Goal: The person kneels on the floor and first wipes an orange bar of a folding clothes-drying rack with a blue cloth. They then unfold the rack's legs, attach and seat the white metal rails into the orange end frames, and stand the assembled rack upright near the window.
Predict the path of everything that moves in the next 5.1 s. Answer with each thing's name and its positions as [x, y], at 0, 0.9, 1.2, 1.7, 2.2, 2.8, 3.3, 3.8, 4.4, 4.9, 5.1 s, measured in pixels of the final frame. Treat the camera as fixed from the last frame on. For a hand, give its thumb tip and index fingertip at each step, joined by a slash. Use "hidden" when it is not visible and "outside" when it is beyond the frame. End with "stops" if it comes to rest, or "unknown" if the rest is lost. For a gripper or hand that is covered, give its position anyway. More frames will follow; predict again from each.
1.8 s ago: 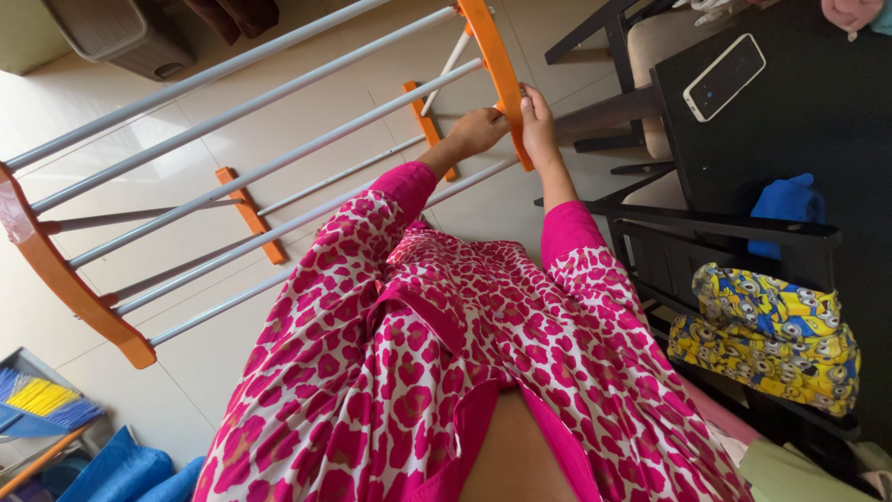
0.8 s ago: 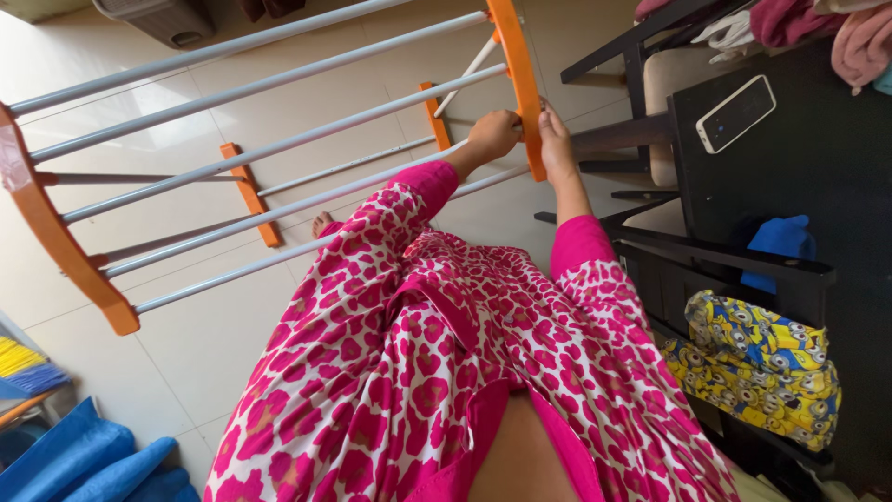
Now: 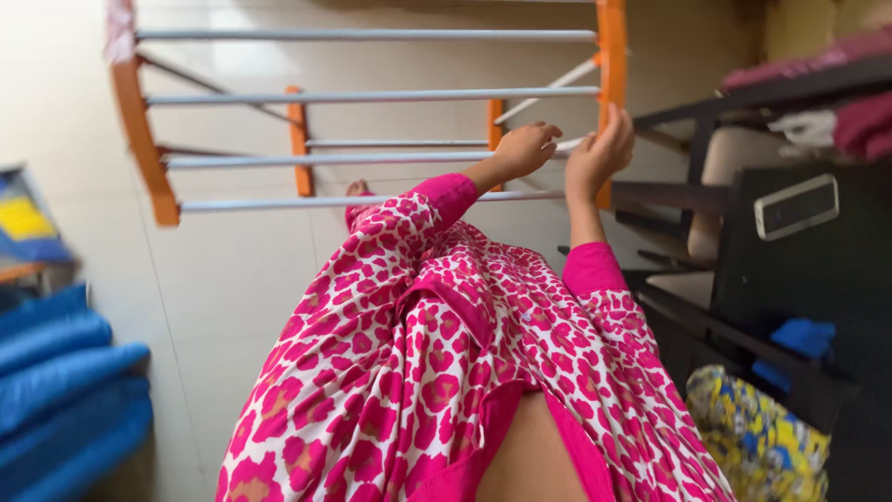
orange and white clothes-drying rack: [371, 98] [378, 119] [382, 121] [351, 93] [359, 81] [356, 87] [355, 87] [347, 104] [343, 115] stops
left hand: [552, 143]/[558, 135] [166, 161]/[152, 149] [176, 152]/[146, 145] [467, 118]/[479, 108] [566, 142]/[574, 129] [566, 142]/[577, 130] [568, 138]/[572, 127] [554, 88]/[557, 69] [562, 96]/[563, 88] stops
right hand: [592, 136]/[613, 108] [344, 179]/[332, 169] [343, 182]/[336, 170] [538, 109]/[540, 91] [608, 127]/[600, 113] [604, 125]/[599, 111] [599, 128]/[595, 112] [573, 83]/[596, 59] [562, 89]/[585, 59] [563, 96]/[581, 70] [568, 94]/[582, 67]

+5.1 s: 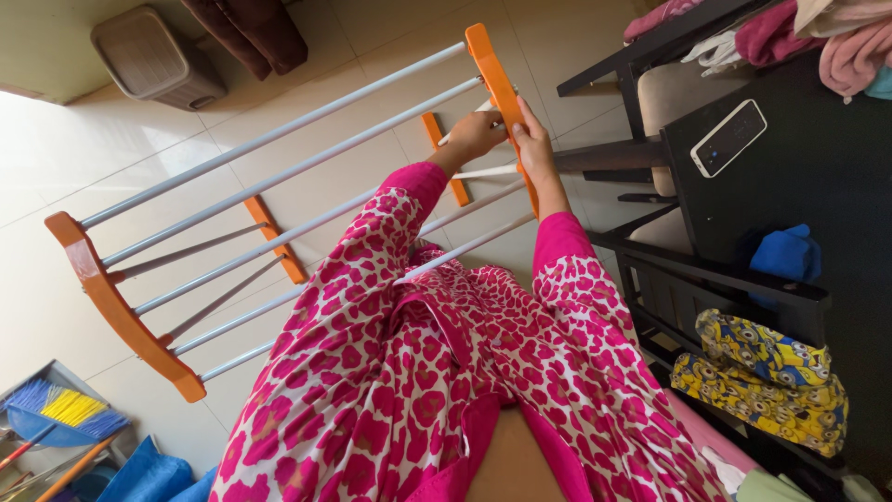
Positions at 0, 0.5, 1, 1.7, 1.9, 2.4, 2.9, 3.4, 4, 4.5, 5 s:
orange and white clothes-drying rack: [315, 223] [315, 222] [313, 221] [313, 224] [314, 224] [312, 225] [311, 228] [311, 234] [304, 234] [302, 230] [302, 238]
left hand: [507, 134]/[505, 126] [510, 139]/[505, 133] [505, 140]/[504, 132] [509, 140]/[505, 137] [509, 140]/[507, 142] [507, 142]/[501, 141] [497, 147]/[506, 137] [506, 151]/[514, 144] [505, 149]/[511, 143] [502, 145]/[499, 142] [502, 141]/[498, 147]
right hand: [515, 126]/[518, 97] [516, 122]/[520, 96] [513, 120]/[516, 95] [512, 123]/[517, 97] [514, 125]/[518, 99] [510, 127]/[514, 100] [510, 145]/[516, 102] [512, 148]/[520, 108] [508, 148]/[520, 103] [508, 146]/[517, 112] [508, 151]/[512, 118]

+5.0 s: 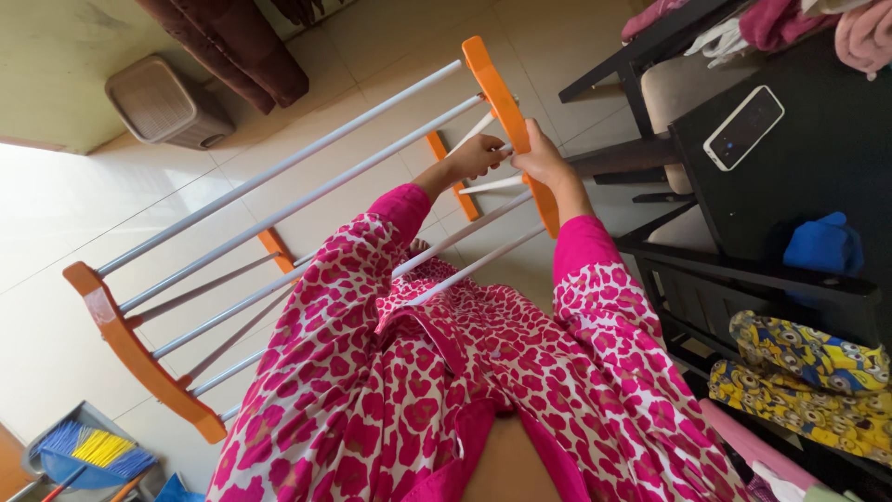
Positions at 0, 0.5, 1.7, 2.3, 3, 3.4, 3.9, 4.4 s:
left hand: [508, 151]/[505, 157] [497, 140]/[497, 128] [476, 105]/[478, 89] [477, 107]/[476, 101] [454, 70]/[452, 53] [464, 64]/[465, 57] [460, 64]/[464, 53] [463, 57]/[458, 60]
right hand: [515, 159]/[516, 127] [515, 154]/[521, 110] [504, 94]/[499, 80] [498, 95]/[488, 85] [501, 90]/[495, 79] stops

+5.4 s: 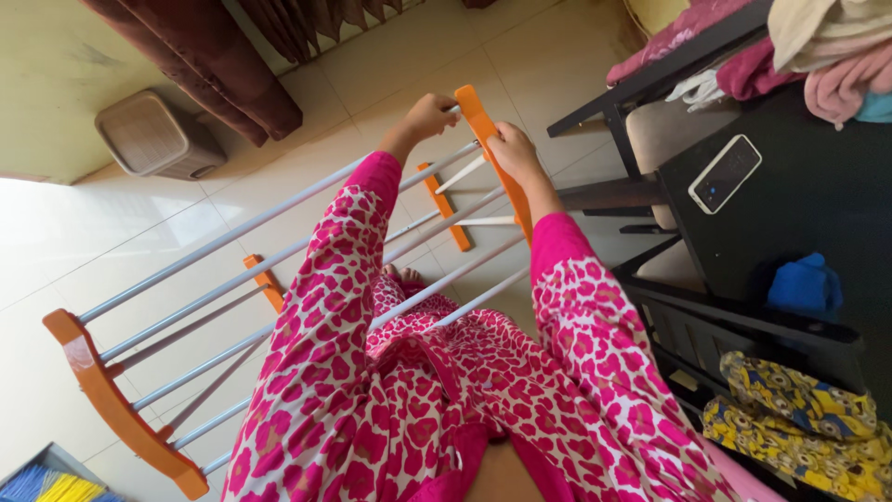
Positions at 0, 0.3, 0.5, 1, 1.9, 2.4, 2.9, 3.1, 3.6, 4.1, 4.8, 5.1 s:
orange and white clothes-drying rack: [318, 301] [313, 300] [312, 305] [312, 307] [317, 294] [322, 296] [323, 292] [325, 294] [328, 297] [337, 277] stops
left hand: [457, 113]/[461, 110] [454, 115]/[460, 106] [454, 118]/[460, 113] [453, 123]/[454, 119] [469, 161]/[464, 164] [469, 163]/[466, 144] [499, 214]/[493, 202] [497, 211]/[494, 202] [498, 214]/[492, 204] [506, 239]/[503, 231] [515, 237]/[516, 249] [518, 239]/[514, 243]
right hand: [492, 138]/[486, 135] [479, 116]/[471, 114] [480, 120]/[469, 117] [477, 127]/[468, 122] [501, 150]/[489, 148] [504, 152]/[508, 135] [527, 194]/[517, 198] [526, 197]/[516, 205] [522, 198]/[516, 205] [560, 223]/[552, 219] [550, 228]/[537, 235] [548, 225]/[537, 235]

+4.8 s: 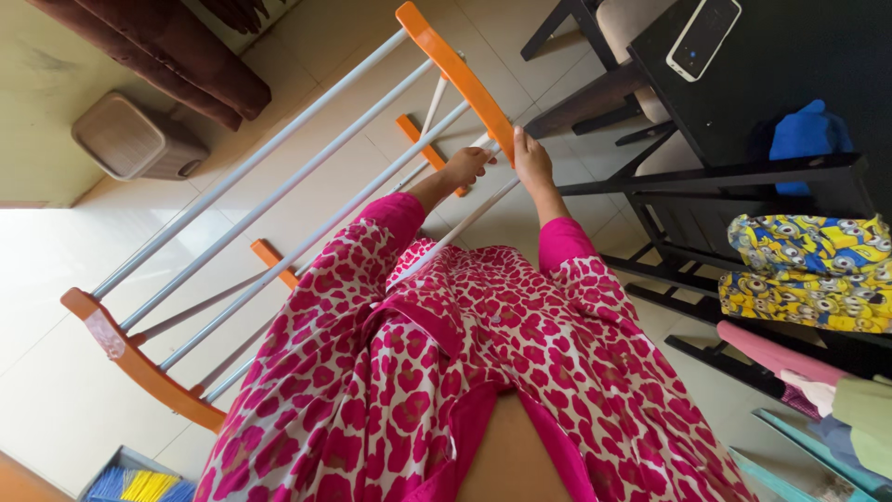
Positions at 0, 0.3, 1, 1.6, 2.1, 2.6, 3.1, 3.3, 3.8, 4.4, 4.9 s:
left hand: [488, 150]/[493, 164] [489, 149]/[487, 156] [494, 155]/[495, 151] [508, 188]/[497, 190] [509, 195]/[497, 190] [501, 187]/[494, 188] [486, 157]/[482, 154] [491, 147]/[490, 151] [492, 157]/[478, 157] [471, 141]/[481, 128] [457, 118]/[446, 121]
right hand: [520, 128]/[511, 141] [517, 125]/[511, 141] [549, 132]/[534, 134] [528, 139]/[515, 152] [529, 138]/[516, 144] [524, 137]/[520, 137] [507, 131]/[508, 135] [506, 130]/[508, 134] [505, 127]/[507, 132] [505, 127]/[513, 110] [482, 102]/[481, 89]

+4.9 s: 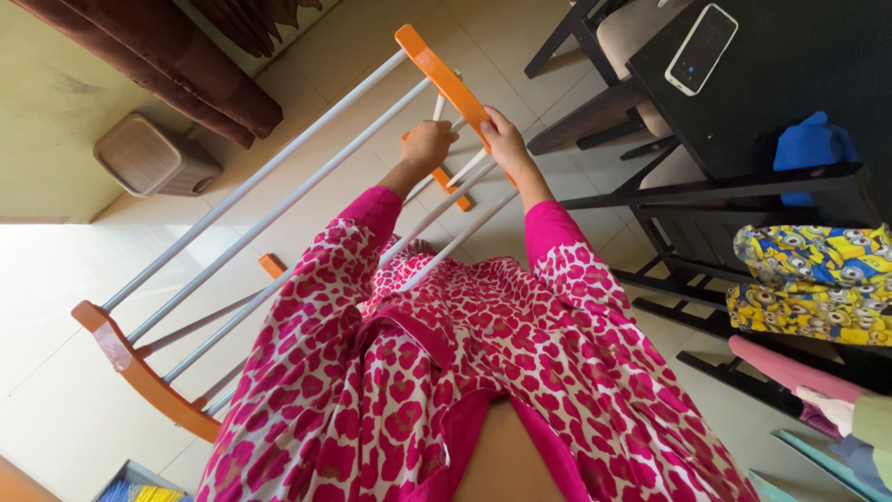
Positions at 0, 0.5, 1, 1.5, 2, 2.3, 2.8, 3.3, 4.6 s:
left hand: [457, 136]/[447, 139] [455, 141]/[446, 141] [460, 136]/[445, 135] [462, 131]/[448, 145] [456, 134]/[447, 137] [459, 135]/[447, 140] [456, 134]/[447, 137] [426, 101]/[418, 88] [429, 97]/[409, 83]
right hand: [482, 121]/[481, 108] [480, 119]/[483, 122] [480, 118]/[483, 120] [483, 115]/[484, 115] [484, 115]/[486, 116] [483, 116]/[484, 118] [484, 115]/[485, 116] [467, 109]/[471, 90] [446, 95]/[454, 75]

